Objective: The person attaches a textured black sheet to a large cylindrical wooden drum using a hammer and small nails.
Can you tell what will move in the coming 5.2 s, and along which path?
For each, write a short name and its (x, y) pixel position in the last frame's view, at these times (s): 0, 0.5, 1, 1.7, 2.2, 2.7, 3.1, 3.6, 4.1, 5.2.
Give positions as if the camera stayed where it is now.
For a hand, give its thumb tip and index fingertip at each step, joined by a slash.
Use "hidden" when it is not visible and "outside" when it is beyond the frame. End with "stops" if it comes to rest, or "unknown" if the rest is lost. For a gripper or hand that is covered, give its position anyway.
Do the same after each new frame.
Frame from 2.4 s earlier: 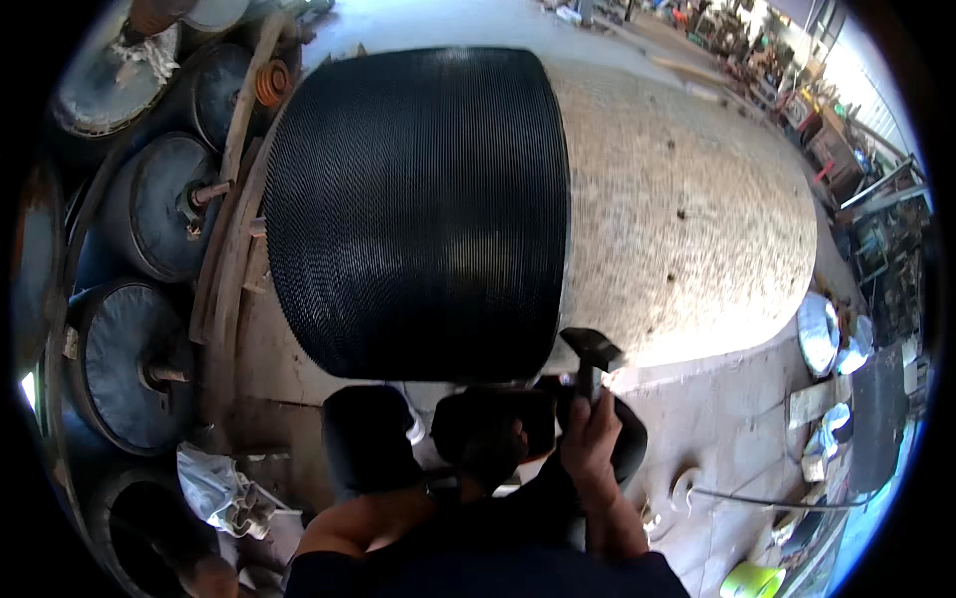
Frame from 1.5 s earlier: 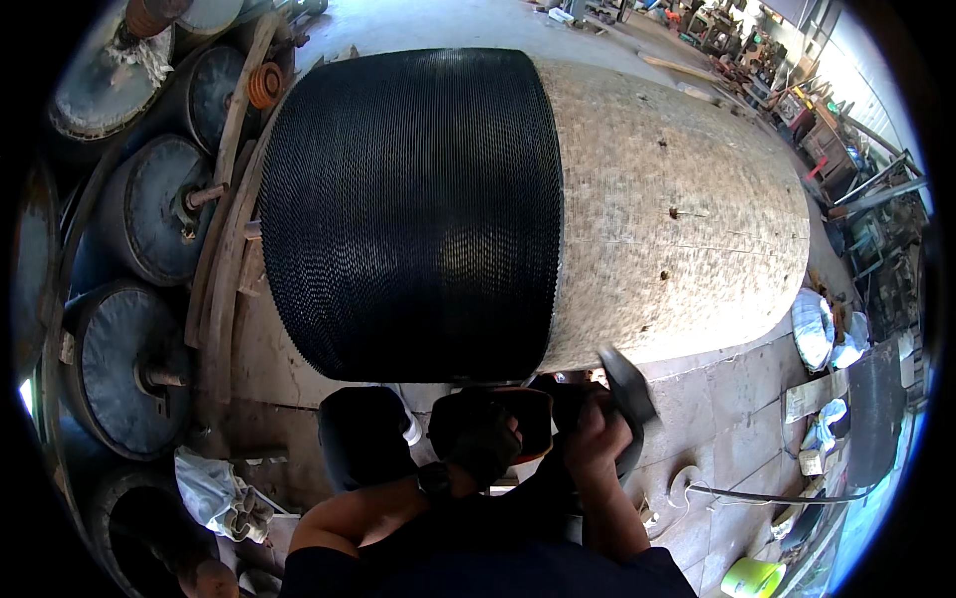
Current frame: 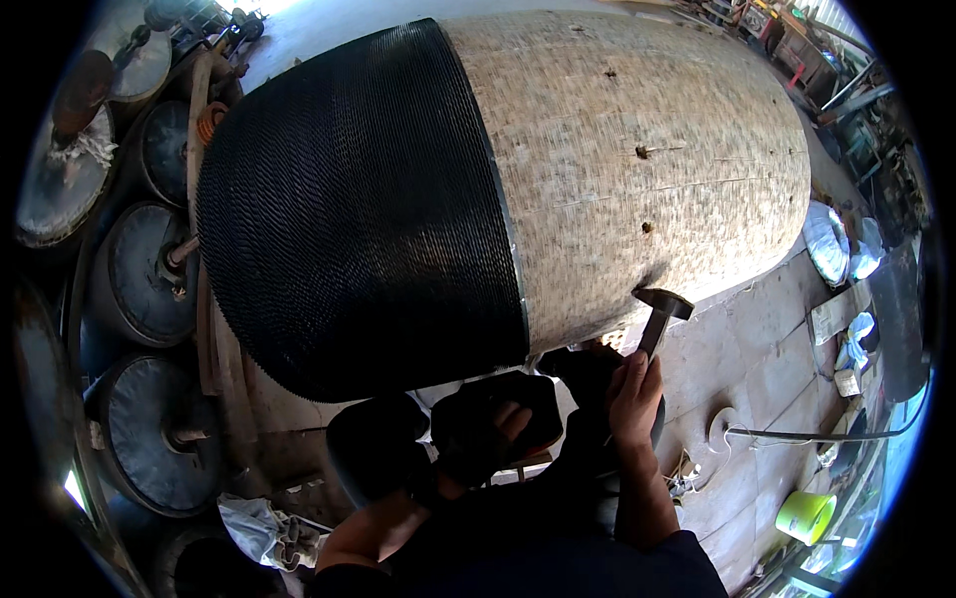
steel hammer: (660, 314) (660, 307) (601, 344) (570, 373) (575, 365) (569, 366) (574, 366) (632, 426) (573, 365) (577, 365)
left hand: (520, 427)/(523, 409) (495, 378)/(511, 354) (519, 364)/(531, 338) (529, 363)/(533, 321) (533, 360)/(528, 318) (524, 444)/(521, 420) (517, 456)/(512, 450) (521, 453)/(516, 448) (522, 447)/(515, 445) (478, 376)/(483, 368)
right hand: (637, 353)/(625, 368) (639, 349)/(627, 360) (592, 389)/(594, 386) (565, 413)/(577, 397) (571, 412)/(583, 398) (572, 413)/(580, 405) (570, 407)/(575, 400) (575, 423)/(579, 417) (566, 408)/(576, 402) (568, 406)/(576, 397)

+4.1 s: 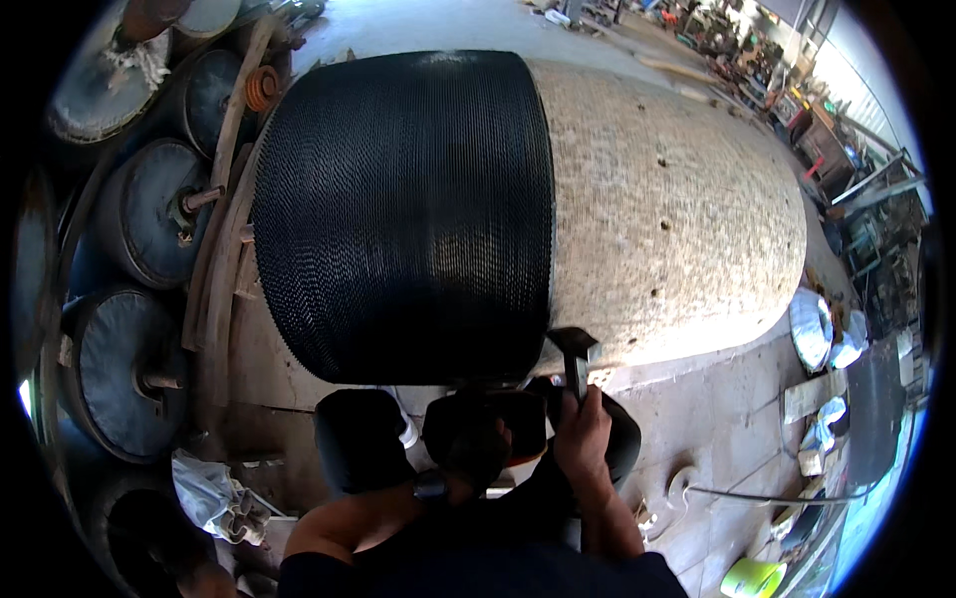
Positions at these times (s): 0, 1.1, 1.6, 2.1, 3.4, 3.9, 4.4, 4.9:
steel hammer: (575, 354) (578, 357) (571, 352) (571, 370) (575, 390) (570, 380) (637, 447) (574, 380)
left hand: (506, 440)/(499, 437) (492, 334)/(504, 319) (473, 287)/(495, 269) (465, 271)/(485, 246) (535, 373)/(548, 337) (509, 459)/(515, 435) (505, 471)/(500, 465) (506, 468)/(497, 462)
right hand: (562, 397)/(573, 392) (563, 397)/(573, 389) (560, 394)/(573, 390) (558, 408)/(568, 398) (557, 434)/(572, 420) (562, 427)/(566, 418) (586, 449)/(576, 443) (564, 428)/(568, 424)

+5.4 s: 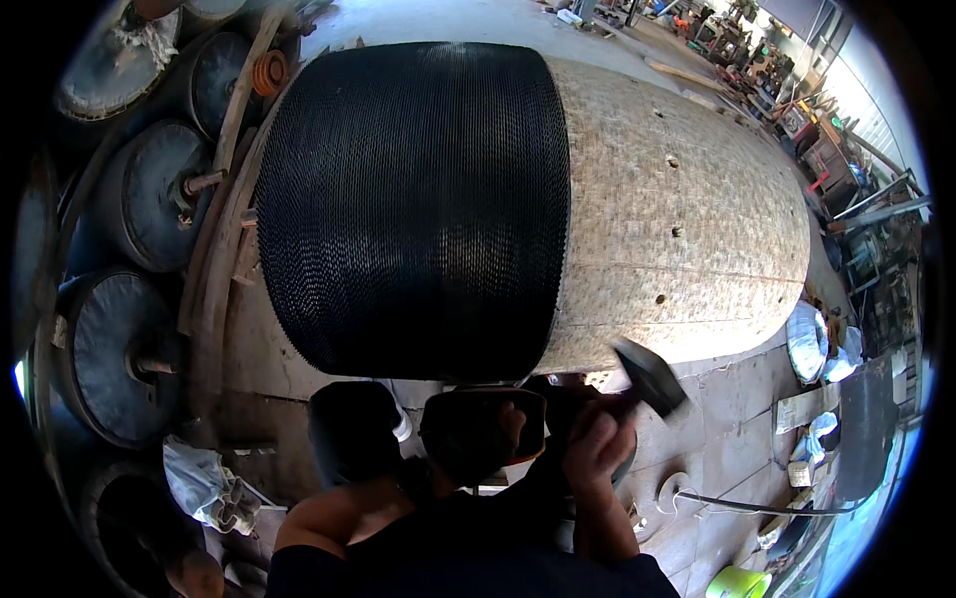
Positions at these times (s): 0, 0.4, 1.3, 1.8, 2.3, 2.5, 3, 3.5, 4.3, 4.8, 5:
steel hammer: (642, 383) (660, 408) (594, 349) (629, 416) (575, 376) (570, 377) (566, 376) (570, 376) (618, 422) (571, 384) (594, 400)
left hand: (515, 430)/(514, 416) (502, 286)/(513, 280) (506, 281)/(528, 266) (495, 266)/(524, 248) (510, 308)/(539, 290) (536, 373)/(558, 353) (541, 365)/(558, 326) (547, 363)/(563, 321) (502, 466)/(501, 452) stops
right hand: (606, 411)/(595, 408) (598, 405)/(590, 403) (580, 388)/(584, 381) (580, 402)/(594, 381) (562, 418)/(571, 411) (558, 422)/(566, 415) (555, 423)/(567, 413) (563, 427)/(575, 416) (576, 433)/(580, 427) (568, 418)/(574, 413) (571, 432)/(573, 427)

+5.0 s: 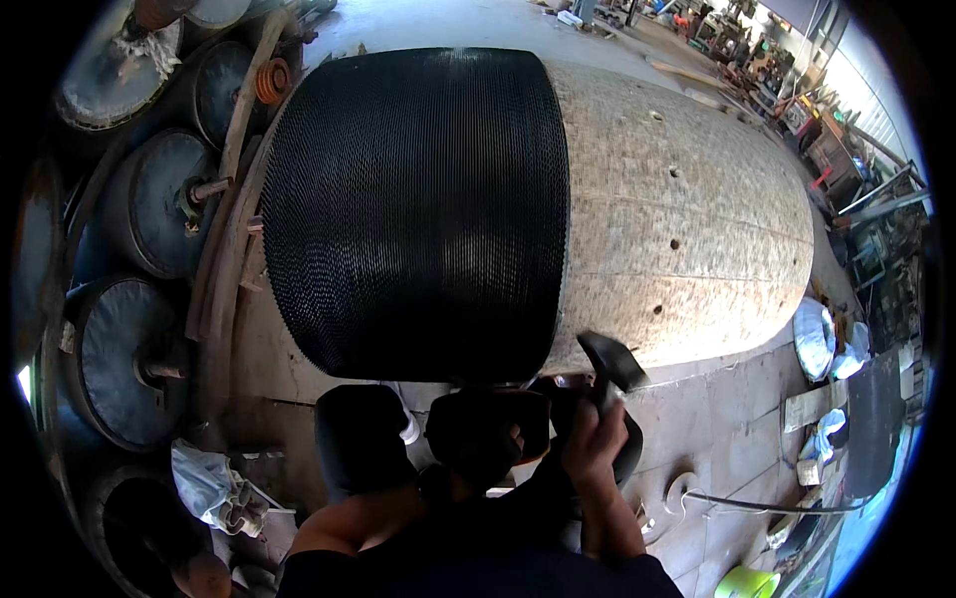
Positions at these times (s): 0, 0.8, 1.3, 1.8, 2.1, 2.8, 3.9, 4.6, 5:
steel hammer: (608, 368) (654, 422) (593, 347) (616, 380) (604, 363) (615, 402) (569, 369) (577, 366) (593, 368)
left hand: (513, 450)/(512, 442) (513, 306)/(525, 295) (506, 274)/(531, 257) (513, 273)/(528, 258) (513, 270)/(531, 253) (487, 245)/(516, 228) (529, 350)/(548, 323) (554, 351)/(565, 312) (556, 367)/(562, 321)
right hand: (586, 403)/(587, 398) (585, 397)/(589, 395) (583, 399)/(586, 392) (585, 410)/(588, 394) (584, 401)/(594, 382) (576, 402)/(584, 386) (557, 415)/(564, 414) (570, 419)/(582, 411) (580, 424)/(593, 412)

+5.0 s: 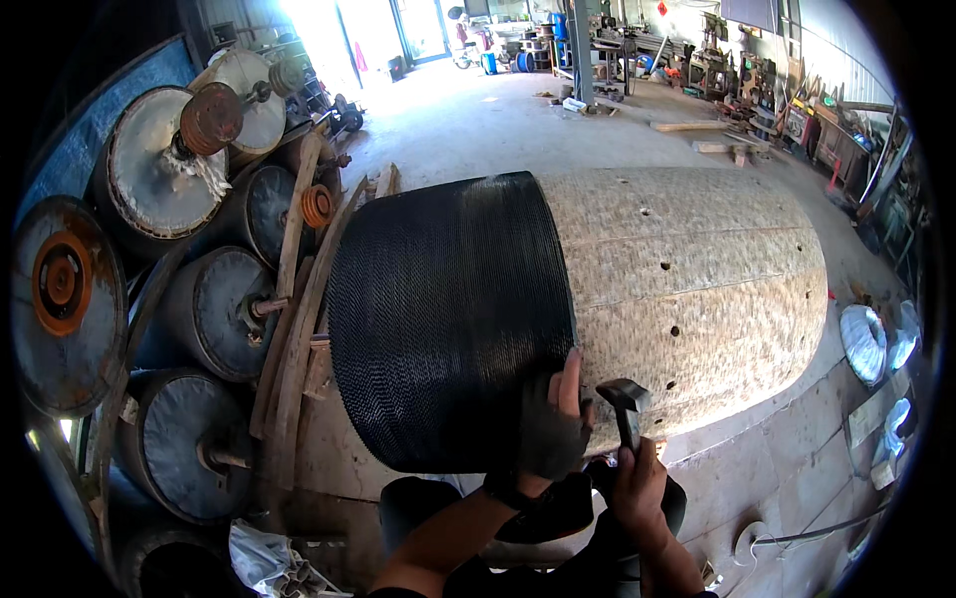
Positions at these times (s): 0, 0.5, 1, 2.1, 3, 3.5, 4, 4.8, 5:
steel hammer: (624, 404) (620, 404) (646, 421) (650, 416) (648, 508) (631, 542) (675, 544) (722, 477) (695, 511)
left hand: (585, 404)/(579, 361) (567, 528)/(568, 512) (570, 525)/(570, 519) (567, 518)/(581, 495) (519, 516)/(520, 508) (527, 529)/(531, 519) outside/(540, 584) outside/(520, 594) outside/(509, 593)
right hand: (622, 455)/(632, 442) (622, 456)/(627, 451) (634, 464)/(631, 464) (630, 456)/(625, 464) (617, 550)/(612, 547) (598, 581)/(595, 574) (644, 580)/(635, 574) (681, 515)/(671, 507) (661, 542)/(651, 537)

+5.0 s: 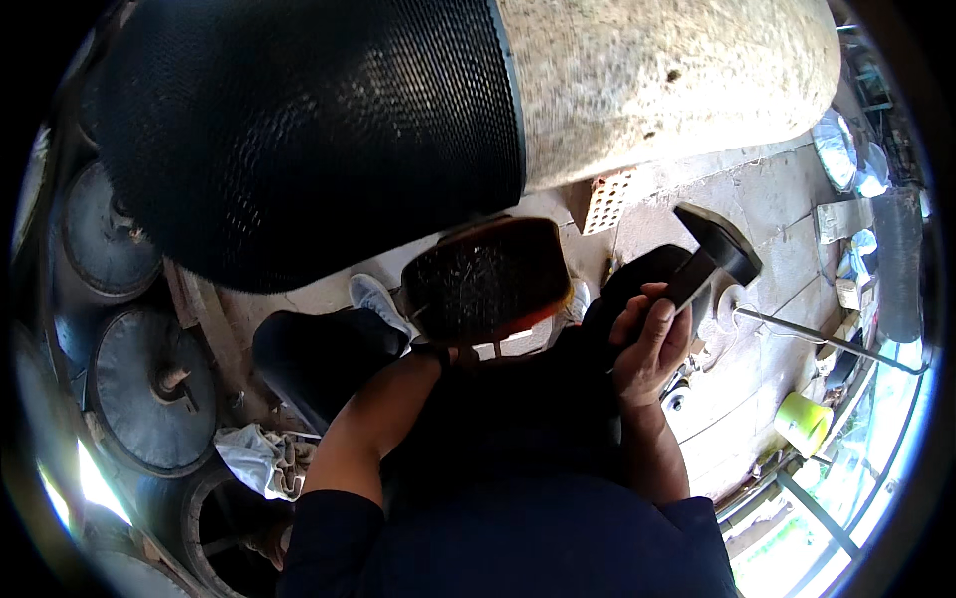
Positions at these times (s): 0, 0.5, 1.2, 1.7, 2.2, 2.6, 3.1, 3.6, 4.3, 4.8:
steel hammer: (710, 253) (706, 329) (683, 359) (650, 279) (594, 127) (675, 176) (573, 126) (650, 157) (597, 102) (684, 180)
left hand: (495, 367)/(486, 352) (483, 353)/(474, 333) (495, 384)/(494, 361) (518, 368)/(514, 353) (495, 308)/(493, 301) (511, 322)/(499, 306) (396, 138)/(400, 101) (363, 85)/(371, 38) (356, 76)/(368, 20) (356, 75)/(365, 18)
right hand: (669, 297)/(651, 285) (665, 381)/(649, 362) (640, 410)/(619, 397) (596, 340)/(607, 326) (585, 213)/(589, 198) (606, 220)/(611, 203) (586, 207)/(592, 199) (607, 219)/(606, 202) (593, 187)/(585, 197) (605, 209)/(614, 200)

